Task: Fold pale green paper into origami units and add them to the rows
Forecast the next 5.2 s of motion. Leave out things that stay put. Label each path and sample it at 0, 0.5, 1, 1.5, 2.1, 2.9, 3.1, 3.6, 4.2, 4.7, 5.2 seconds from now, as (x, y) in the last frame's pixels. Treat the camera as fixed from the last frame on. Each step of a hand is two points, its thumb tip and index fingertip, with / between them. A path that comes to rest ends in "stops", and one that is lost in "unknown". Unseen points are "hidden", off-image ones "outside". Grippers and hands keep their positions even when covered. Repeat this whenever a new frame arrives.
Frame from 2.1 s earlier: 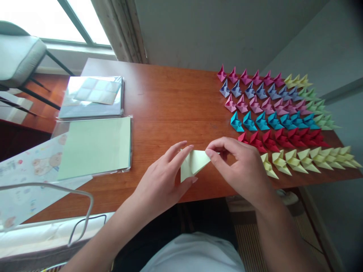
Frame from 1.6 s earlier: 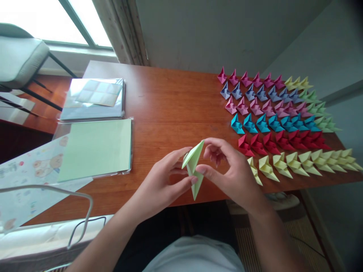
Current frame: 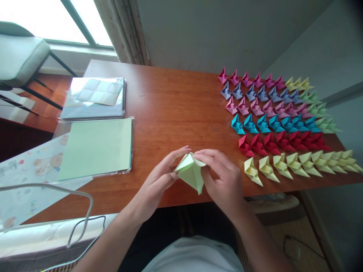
pale green folded origami paper: (191, 172) (191, 178) (192, 176) (193, 176) (194, 186) (194, 187) (190, 181) (193, 172) (190, 168) stops
left hand: (182, 170)/(190, 150) (195, 170)/(197, 162) (200, 181)/(198, 172) (199, 178)/(194, 184) (196, 173)/(191, 185) (194, 173)/(184, 188) (190, 167)/(180, 185) (187, 162)/(183, 172) (179, 163)/(183, 154) (180, 168)/(189, 164) (188, 173)/(189, 164)
right hand: (206, 163)/(191, 159) (206, 175)/(191, 165) (200, 161)/(195, 159) (196, 161)/(196, 167) (193, 163)/(193, 168) (193, 166)/(194, 176) (194, 165)/(197, 176) (201, 162)/(201, 169) (197, 161)/(196, 165) (205, 157)/(200, 157) (203, 161)/(197, 158)

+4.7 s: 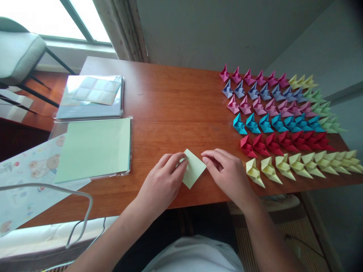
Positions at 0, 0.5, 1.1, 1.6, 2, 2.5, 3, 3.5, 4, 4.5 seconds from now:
left hand: (180, 170)/(189, 165) (189, 174)/(189, 166) (191, 184)/(191, 167) (189, 183)/(191, 166) (190, 183)/(192, 166) (174, 174)/(190, 163) (182, 176)/(191, 166) (181, 168)/(188, 168) (181, 169)/(184, 169) (172, 167)/(172, 170)
right hand: (206, 158)/(201, 158) (204, 162)/(197, 159) (197, 160)/(189, 152) (205, 163)/(198, 158) (204, 165)/(199, 158) (202, 171)/(193, 168) (199, 167)/(192, 169) (201, 171)/(194, 168) (204, 167)/(196, 168) (202, 164)/(198, 168)

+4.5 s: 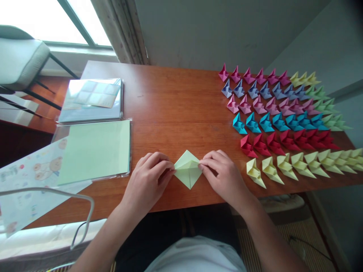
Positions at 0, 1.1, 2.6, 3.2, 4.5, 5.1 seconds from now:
pale green folded origami paper: (188, 169) (187, 161) (189, 162) (187, 160) (188, 169) (188, 168)
left hand: (171, 168)/(172, 171) (192, 191)/(199, 166) (202, 189)/(196, 163) (211, 198)/(197, 164) (182, 200)/(171, 168) (180, 168)/(181, 154)
right hand: (202, 165)/(198, 169) (199, 161)/(198, 164) (207, 160)/(199, 159) (205, 178)/(196, 165) (213, 177)/(204, 165) (198, 168)/(199, 161)

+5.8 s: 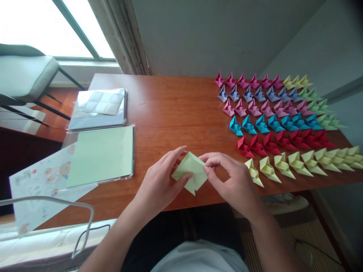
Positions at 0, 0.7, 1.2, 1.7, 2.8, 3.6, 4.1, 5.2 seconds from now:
pale green folded origami paper: (191, 171) (192, 161) (192, 168) (191, 170) (190, 162) (189, 158) stops
left hand: (187, 174)/(187, 149) (187, 164)/(184, 165) (179, 168)/(186, 168) (183, 177)/(188, 174) (184, 164)/(187, 156) (199, 187)/(197, 166) (200, 189)/(197, 166) unknown
right hand: (207, 168)/(206, 172) (210, 166)/(207, 148) (205, 167)/(196, 167) (204, 174)/(194, 171) (198, 163)/(196, 163) (198, 161)/(196, 160) (192, 152)/(187, 153) (190, 151)/(188, 154)

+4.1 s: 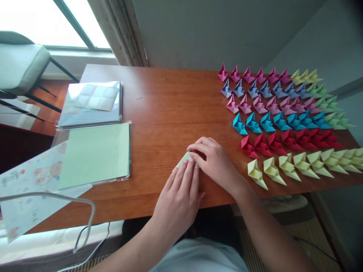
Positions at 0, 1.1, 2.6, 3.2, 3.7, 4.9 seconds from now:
right hand: (192, 152)/(187, 152) (190, 151)/(188, 153) (214, 180)/(203, 166) (213, 179)/(203, 167) (209, 165)/(204, 157) (205, 163)/(200, 161)

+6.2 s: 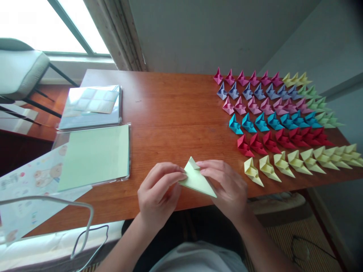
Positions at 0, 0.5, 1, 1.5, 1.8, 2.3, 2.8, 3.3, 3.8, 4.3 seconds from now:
pale green folded origami paper: (196, 179) (198, 182) (200, 180) (195, 173) (193, 175) (190, 171) (190, 170) (190, 170) (194, 170) (194, 170)
left hand: (179, 179)/(189, 180) (184, 177)/(192, 180) (190, 180)/(194, 179) (186, 173)/(187, 173) (187, 173)/(186, 172) (182, 165)/(181, 168) (181, 166)/(180, 165) (182, 165)/(180, 165) (185, 170)/(186, 169) (182, 171)/(187, 167)
right hand: (204, 177)/(198, 176) (200, 182)/(197, 185) (199, 179)/(195, 179) (196, 175)/(196, 176) (199, 171)/(199, 177) (203, 169)/(197, 169) (196, 176)/(190, 174) (196, 176)/(190, 174) (198, 174)/(191, 169) (199, 176)/(189, 170)

